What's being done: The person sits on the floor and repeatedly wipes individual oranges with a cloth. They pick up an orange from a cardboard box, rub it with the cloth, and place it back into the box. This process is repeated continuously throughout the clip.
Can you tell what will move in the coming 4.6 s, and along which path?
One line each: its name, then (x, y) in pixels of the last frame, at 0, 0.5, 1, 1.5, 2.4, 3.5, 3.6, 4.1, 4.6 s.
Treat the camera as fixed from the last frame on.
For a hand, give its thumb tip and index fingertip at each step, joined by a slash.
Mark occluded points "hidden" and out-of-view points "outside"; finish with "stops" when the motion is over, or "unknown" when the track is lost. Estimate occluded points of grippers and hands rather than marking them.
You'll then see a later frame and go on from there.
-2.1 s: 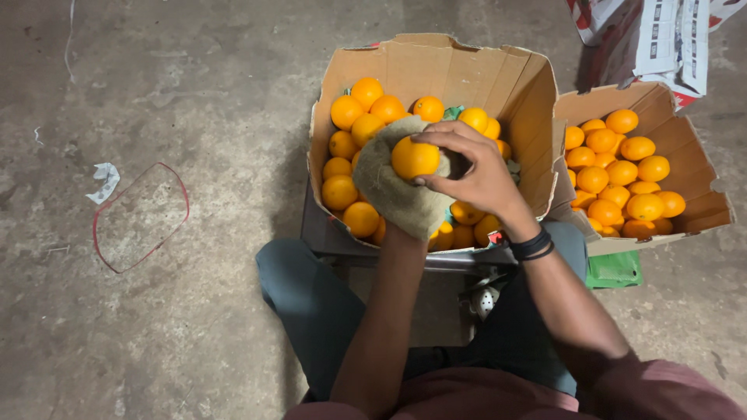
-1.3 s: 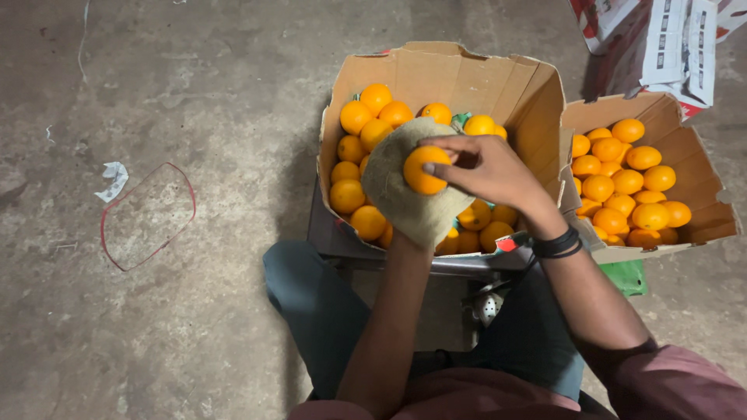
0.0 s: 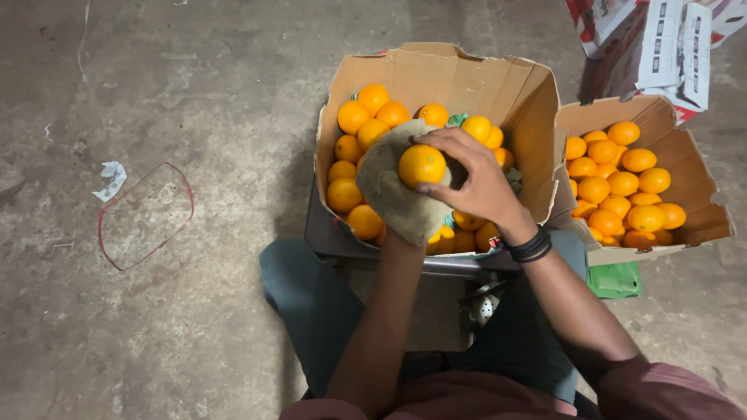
grey-green wiping cloth: (402, 189) (401, 191) (402, 190) (403, 188) (409, 170) (410, 160) stops
orange: (421, 167) (424, 168) (424, 173) (427, 176) (438, 156) (437, 143) (432, 147) (438, 148) (439, 142)
left hand: (410, 162)/(425, 142) (405, 162)/(425, 143) (402, 164)/(426, 147) (434, 176)/(442, 164) (415, 139)/(437, 118) (415, 130)/(432, 109) (411, 128)/(433, 111) (427, 135)/(440, 113) (447, 145)/(441, 118)
right hand: (423, 186)/(421, 144) (424, 187)/(427, 143) (429, 187)/(429, 141) (440, 182)/(428, 141) (453, 164)/(449, 123) (429, 165)/(445, 121) (424, 170)/(441, 128) (433, 158)/(445, 119) (441, 156)/(445, 119)

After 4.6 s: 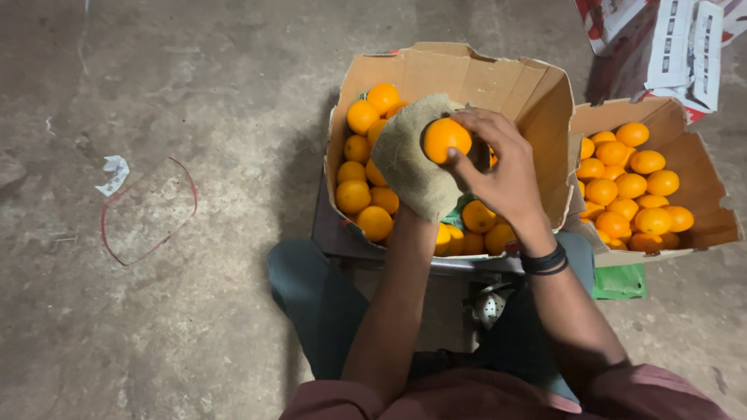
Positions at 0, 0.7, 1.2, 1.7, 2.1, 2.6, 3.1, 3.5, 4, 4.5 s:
orange: (447, 141) (437, 142) (440, 139) (436, 138) (436, 152) (434, 151) (433, 162) (441, 151) (443, 147) (440, 143)
left hand: (454, 144)/(448, 117) (411, 137)/(432, 119) (411, 133)/(427, 110) (416, 127)/(436, 111) (422, 136)/(442, 117) (419, 136)/(443, 116) (435, 147)/(449, 130) (429, 143)/(443, 122) (415, 139)/(437, 119) (411, 132)/(436, 112)
right hand: (450, 156)/(455, 119) (432, 163)/(444, 118) (435, 158)/(445, 114) (439, 156)/(450, 112) (446, 154)/(440, 123) (438, 163)/(434, 126) (439, 179)/(430, 134) (429, 170)/(434, 123) (433, 166)/(441, 120) (433, 160)/(443, 120)

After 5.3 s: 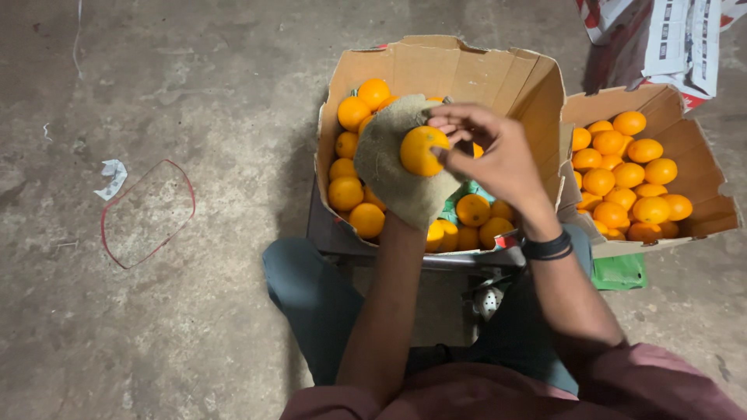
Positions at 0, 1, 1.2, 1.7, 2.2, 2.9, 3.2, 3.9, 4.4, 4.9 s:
grey-green wiping cloth: (402, 167) (404, 169) (404, 167) (413, 183) (415, 186) (408, 180) (411, 179) (405, 178) (403, 178) (413, 176)
orange: (425, 152) (427, 151) (432, 143) (431, 162) (430, 161) (432, 160) (434, 161) (433, 158) (430, 158) (554, 165)
left hand: (418, 138)/(443, 121) (428, 139)/(442, 122) (422, 138)/(437, 120) (436, 155)/(447, 135) (436, 151)/(446, 131) (437, 153)/(446, 131) (439, 153)/(447, 132) (441, 154)/(447, 132) (440, 158)/(445, 134) (428, 167)/(425, 146)
right hand: (434, 154)/(431, 113) (428, 152)/(426, 128) (431, 146)/(439, 119) (435, 160)/(438, 137) (434, 153)/(443, 151) (420, 173)/(437, 134) (430, 157)/(437, 137) (425, 177)/(437, 135) (425, 176)/(440, 138) (580, 158)/(570, 148)

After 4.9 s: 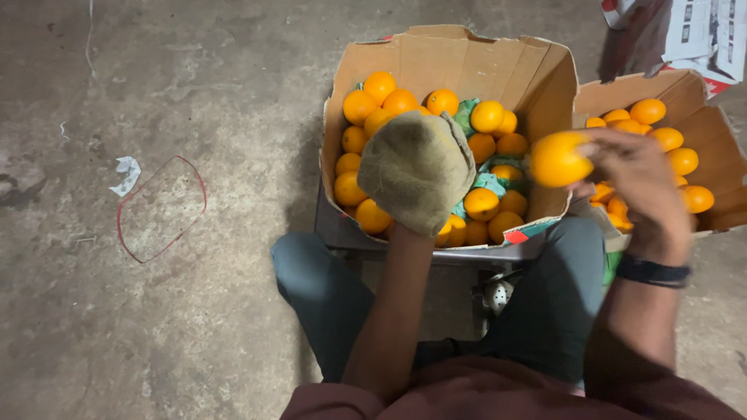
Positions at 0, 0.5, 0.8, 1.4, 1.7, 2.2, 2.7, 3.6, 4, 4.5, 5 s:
grey-green wiping cloth: (417, 170) (406, 171) (410, 171) (413, 177) (413, 184) (419, 185) (413, 186) (416, 182) (420, 181) (413, 184) (405, 180)
yellowish orange: (487, 115) (487, 115) (480, 116) (468, 101) (444, 168) (438, 168) (432, 168) (441, 161) (439, 159) (431, 159) (422, 151)
left hand: (431, 161)/(429, 140) (430, 166)/(425, 144) (436, 159)/(430, 136) (443, 167)/(435, 141) (448, 164)/(436, 136) (448, 153)/(456, 140) (447, 159)/(461, 140) (443, 156)/(461, 141) (456, 163)/(455, 133) (426, 155)/(444, 132) (403, 146)/(433, 129)
right hand: (589, 152)/(579, 141) (637, 93)/(643, 80) (481, 126)/(468, 96) (481, 102)/(481, 92) (445, 171)/(449, 139) (448, 156)/(445, 156) (433, 191)/(434, 143) (444, 152)/(451, 137) (437, 155)/(448, 149) (430, 172)/(439, 134) (427, 178)/(436, 129)

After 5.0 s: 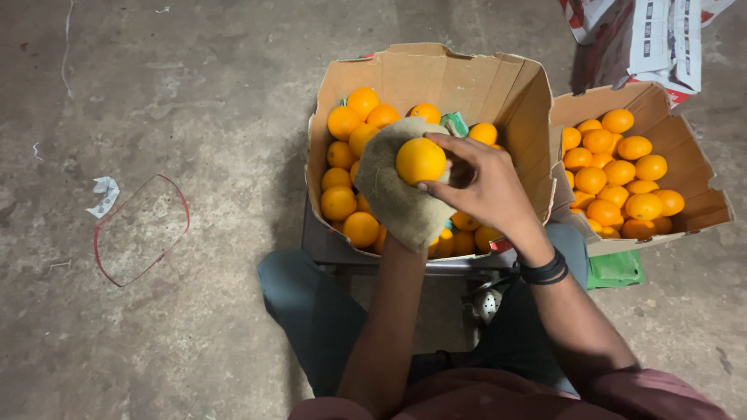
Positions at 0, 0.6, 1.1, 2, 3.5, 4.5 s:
yellowish orange: (420, 162) (427, 158) (441, 146) (429, 146) (426, 166) (433, 148)
right hand: (427, 189)/(435, 140) (433, 173)/(437, 137) (441, 167)/(455, 126) (441, 160)/(449, 129) (426, 169)/(421, 135) (445, 140)/(449, 118)

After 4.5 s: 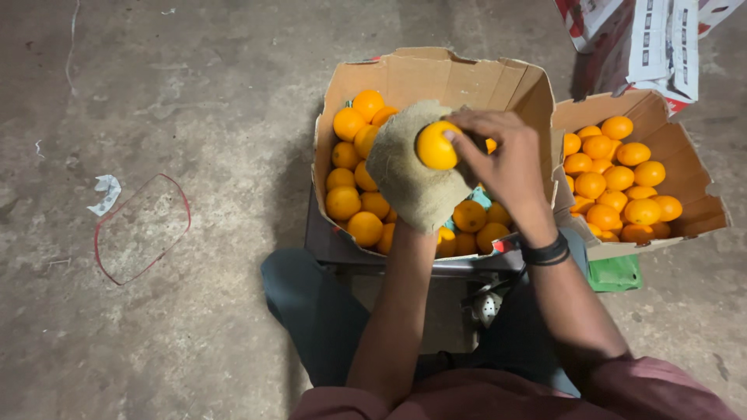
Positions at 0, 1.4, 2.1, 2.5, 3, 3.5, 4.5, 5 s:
yellowish orange: (440, 145) (437, 159) (433, 160) (442, 156) (439, 160) (438, 148) (446, 151) (440, 153)
right hand: (452, 137)/(456, 115) (430, 177)/(439, 136) (442, 166)/(440, 137) (439, 173)/(447, 136) (436, 179)/(442, 137) (439, 173)/(443, 129) (451, 181)/(456, 128) (447, 180)/(453, 131)

